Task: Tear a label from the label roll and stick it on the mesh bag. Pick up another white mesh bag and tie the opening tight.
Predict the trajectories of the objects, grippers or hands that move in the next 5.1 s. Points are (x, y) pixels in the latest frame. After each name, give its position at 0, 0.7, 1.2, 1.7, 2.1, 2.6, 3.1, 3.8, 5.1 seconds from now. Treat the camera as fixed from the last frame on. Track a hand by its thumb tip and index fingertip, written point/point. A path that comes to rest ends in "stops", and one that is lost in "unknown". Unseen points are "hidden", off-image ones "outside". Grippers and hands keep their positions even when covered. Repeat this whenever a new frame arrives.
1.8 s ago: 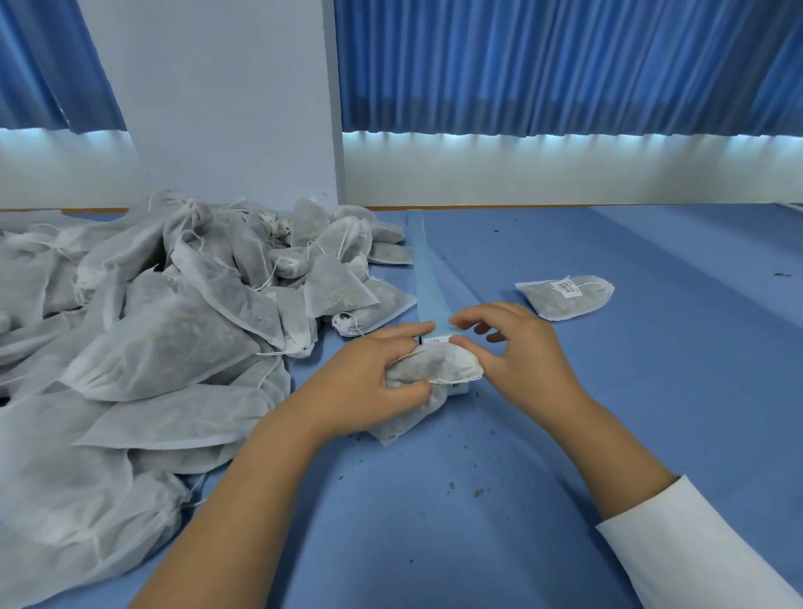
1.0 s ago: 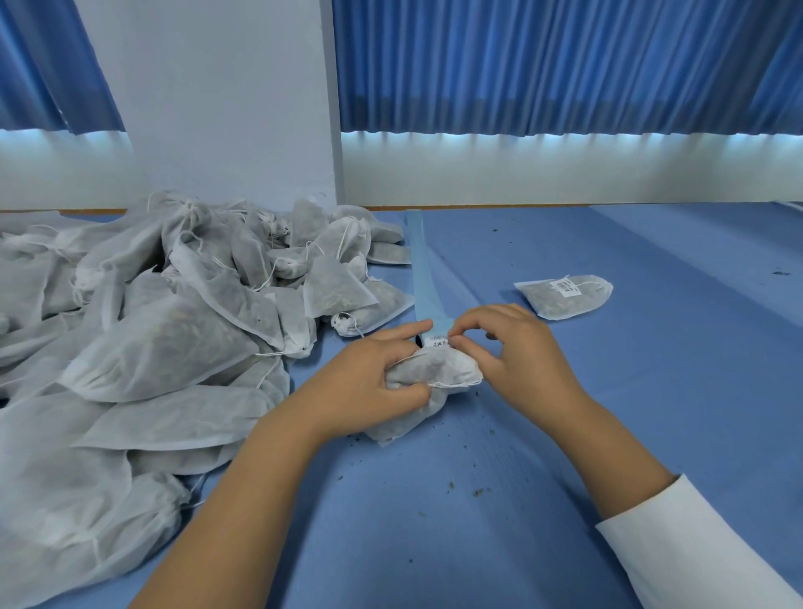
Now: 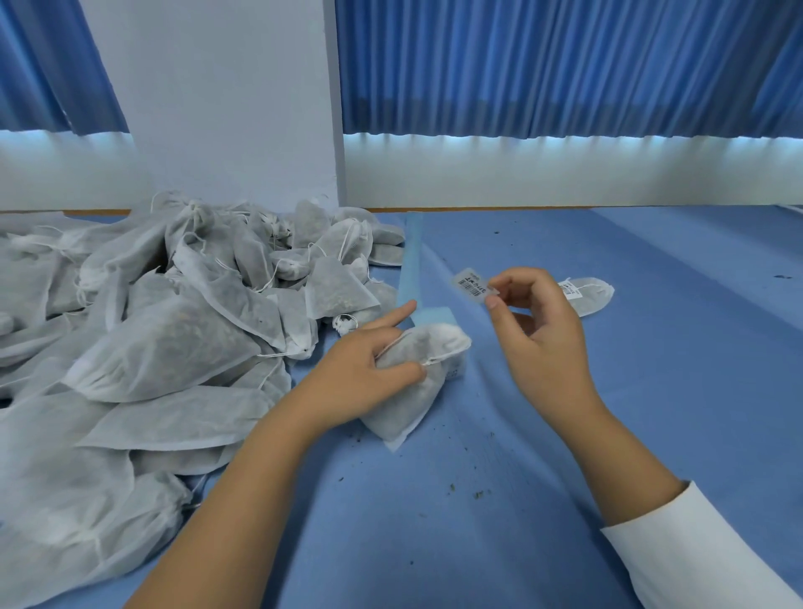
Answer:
white mesh bag: (414, 383) (416, 373) (415, 371) (423, 384) (418, 376) (426, 364) (413, 343) (519, 293) (519, 293)
white mesh bag: (373, 305) (373, 305) (373, 305) (373, 305) (373, 305) (373, 305) (373, 305) (373, 305) (398, 317)
white barcode label: (473, 285) (437, 305) (447, 330) (439, 343) (431, 342) (430, 324) (414, 311) (524, 297) (524, 297)
left hand: (421, 371)/(409, 374) (436, 336)/(437, 338) (432, 355)/(423, 335) (444, 372)/(433, 341) (421, 316)/(423, 342) (411, 303)/(424, 331) (362, 290)/(373, 329) (351, 358)/(361, 341) (389, 337)/(391, 332)
right hand: (490, 296)/(493, 287) (451, 317)/(465, 294) (466, 334)/(473, 313) (445, 337)/(469, 324) (434, 337)/(453, 322) (432, 330)/(425, 346) (428, 360)/(445, 355) (463, 337)/(448, 320) (425, 341)/(430, 329)

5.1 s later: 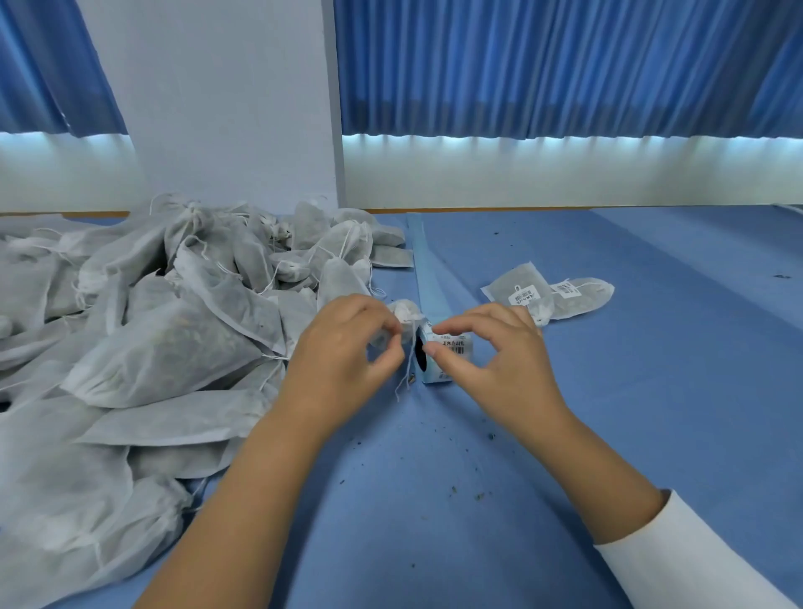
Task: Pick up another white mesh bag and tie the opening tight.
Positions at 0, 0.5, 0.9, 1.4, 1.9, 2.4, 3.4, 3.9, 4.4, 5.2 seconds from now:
white mesh bag: (399, 320) (404, 347) (398, 378) (393, 383) (401, 437) (403, 435) (408, 429) (401, 448) (403, 434) (399, 437)
left hand: (389, 339)/(391, 334) (424, 351)/(427, 316) (425, 347)/(430, 367) (408, 325)/(428, 285) (442, 343)/(457, 382) (437, 346)/(447, 371) (443, 337)/(444, 358) (444, 374)/(446, 390) (440, 355)/(430, 365) (430, 360)/(427, 373)
right hand: (425, 343)/(430, 331) (428, 348)/(432, 352) (448, 327)/(449, 334) (425, 349)/(421, 354) (431, 344)/(427, 321) (436, 336)/(423, 337) (447, 333)/(440, 344) (438, 364)/(410, 341) (437, 356)/(425, 367) (429, 364)/(421, 349)

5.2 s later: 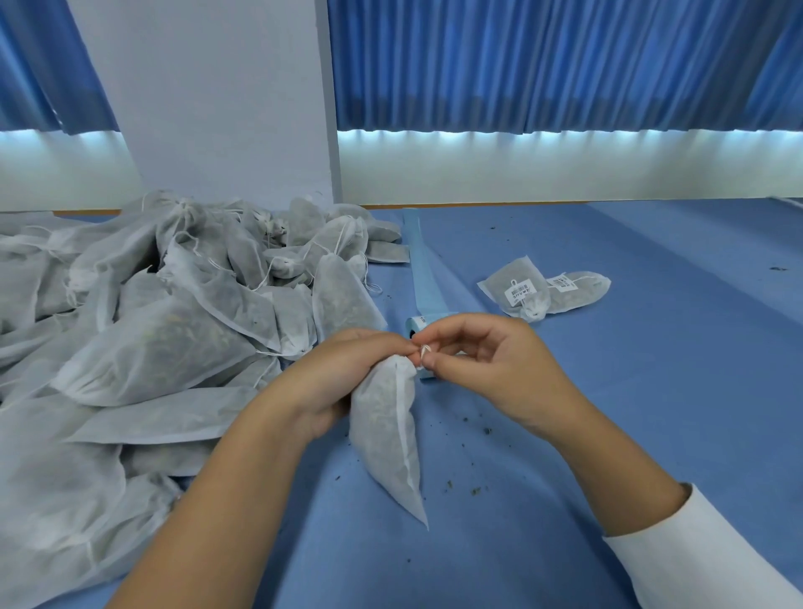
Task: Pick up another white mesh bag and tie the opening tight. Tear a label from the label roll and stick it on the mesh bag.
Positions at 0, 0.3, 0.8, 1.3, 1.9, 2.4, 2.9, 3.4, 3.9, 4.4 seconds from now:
white mesh bag: (388, 431) (388, 430) (395, 436) (383, 427) (382, 424) (389, 440) (429, 461) (416, 460) (407, 391) (395, 352)
left hand: (425, 355)/(421, 368) (422, 347)/(423, 364) (426, 342)/(428, 361) (429, 339)/(436, 345) (412, 328)/(420, 334) (419, 321)/(423, 336) (457, 329)/(456, 348) (432, 318)/(440, 334) (389, 334)/(402, 325) (364, 301)/(378, 303)
right hand: (423, 358)/(415, 343) (426, 348)/(422, 343) (430, 342)/(423, 337) (439, 325)/(434, 325) (441, 323)/(439, 320) (463, 306)/(458, 305) (503, 283)/(496, 284) (494, 286)/(489, 286) (467, 302)/(467, 301) (413, 351)/(408, 351)

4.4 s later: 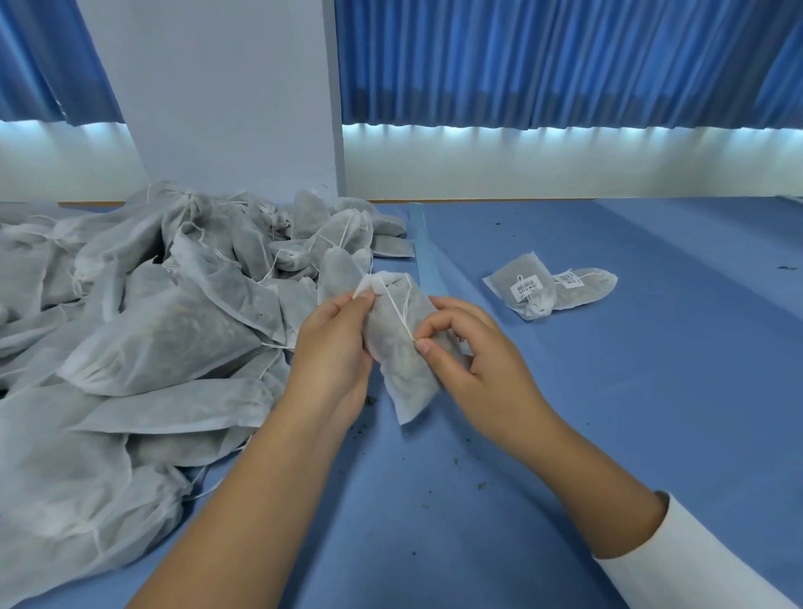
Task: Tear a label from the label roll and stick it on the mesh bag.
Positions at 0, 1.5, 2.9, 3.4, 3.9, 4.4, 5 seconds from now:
white mesh bag: (401, 345) (404, 338) (404, 353) (405, 353) (403, 354) (389, 334) (414, 347)
label roll with blue backing: hidden (453, 345) (448, 338) (454, 342) (437, 318) stops
white barcode label: hidden (455, 329) (449, 329) (454, 323) (468, 299) (463, 298) (451, 309)
left hand: (371, 294)/(384, 296) (405, 328)/(415, 325) (408, 337)/(412, 337) (407, 339)/(413, 338) (406, 338)/(410, 340) (390, 317)/(392, 318) (429, 337)/(402, 320)
right hand: (419, 345)/(414, 345) (453, 336)/(447, 322) (458, 336)/(452, 333) (460, 328)/(453, 323) (479, 307)/(478, 278) (471, 314)/(488, 274) (457, 314)/(482, 264)

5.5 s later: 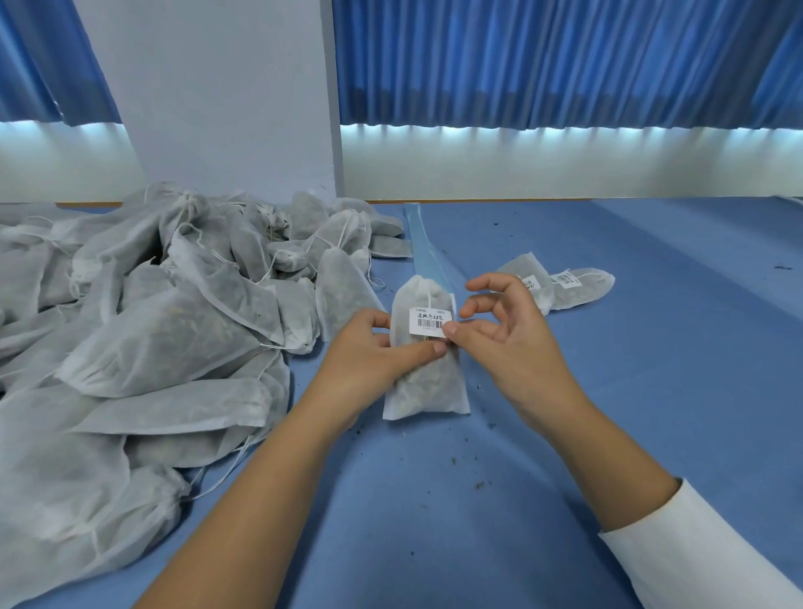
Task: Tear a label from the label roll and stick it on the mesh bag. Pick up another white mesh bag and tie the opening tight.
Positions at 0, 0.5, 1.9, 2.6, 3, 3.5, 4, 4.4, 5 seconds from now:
white mesh bag: (425, 352) (430, 355) (404, 342) (591, 288) stops
white mesh bag: (344, 288) (344, 288) (344, 288) (344, 288) (343, 288) (357, 254) (445, 322) (398, 372) (385, 423)
white barcode label: (430, 323) (438, 325) (398, 311) (612, 291) stops
left hand: (445, 349)/(407, 326) (444, 331)/(426, 327) (357, 295)/(383, 333) (368, 340)/(360, 319) (367, 333)/(348, 328) (367, 300)/(345, 273) (398, 290)/(395, 311) (405, 303)/(414, 302) (422, 325)/(440, 345)
right hand: (444, 325)/(465, 289) (439, 327)/(462, 304) (430, 362)/(442, 337) (484, 326)/(470, 312) (480, 329)/(461, 318) (466, 330)/(447, 329) (450, 315)/(443, 311) (422, 336)/(423, 344) (440, 328)/(429, 320)

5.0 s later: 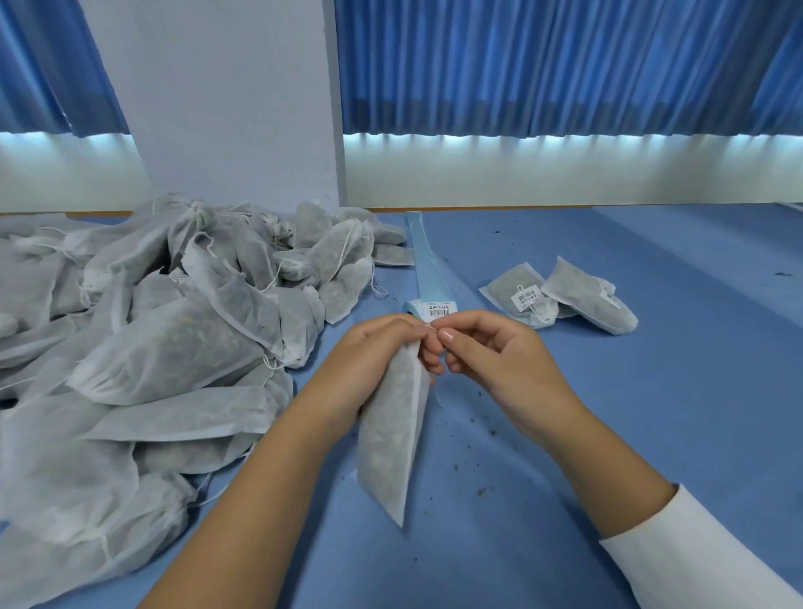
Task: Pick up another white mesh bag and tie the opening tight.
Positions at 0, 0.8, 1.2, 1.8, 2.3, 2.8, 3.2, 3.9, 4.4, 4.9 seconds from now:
white mesh bag: (391, 427) (380, 444) (381, 453) (384, 435) (377, 439) (371, 447) (371, 449) (366, 456) (370, 455) (373, 443)
left hand: (425, 333)/(442, 352) (429, 349)/(448, 330) (450, 349)/(449, 386) (422, 323)/(433, 351) (425, 332)/(431, 360) (431, 343)/(440, 362) (435, 342)/(444, 366) (428, 349)/(432, 382) (428, 360)/(425, 377) (420, 341)/(427, 359)
right hand: (442, 336)/(431, 328) (438, 346)/(432, 347) (437, 335)/(432, 341) (430, 342)/(447, 334) (424, 352)/(441, 345) (439, 355)/(427, 362) (422, 360)/(439, 357) (432, 358)/(426, 367) (428, 368)/(421, 347) (433, 345)/(428, 342)

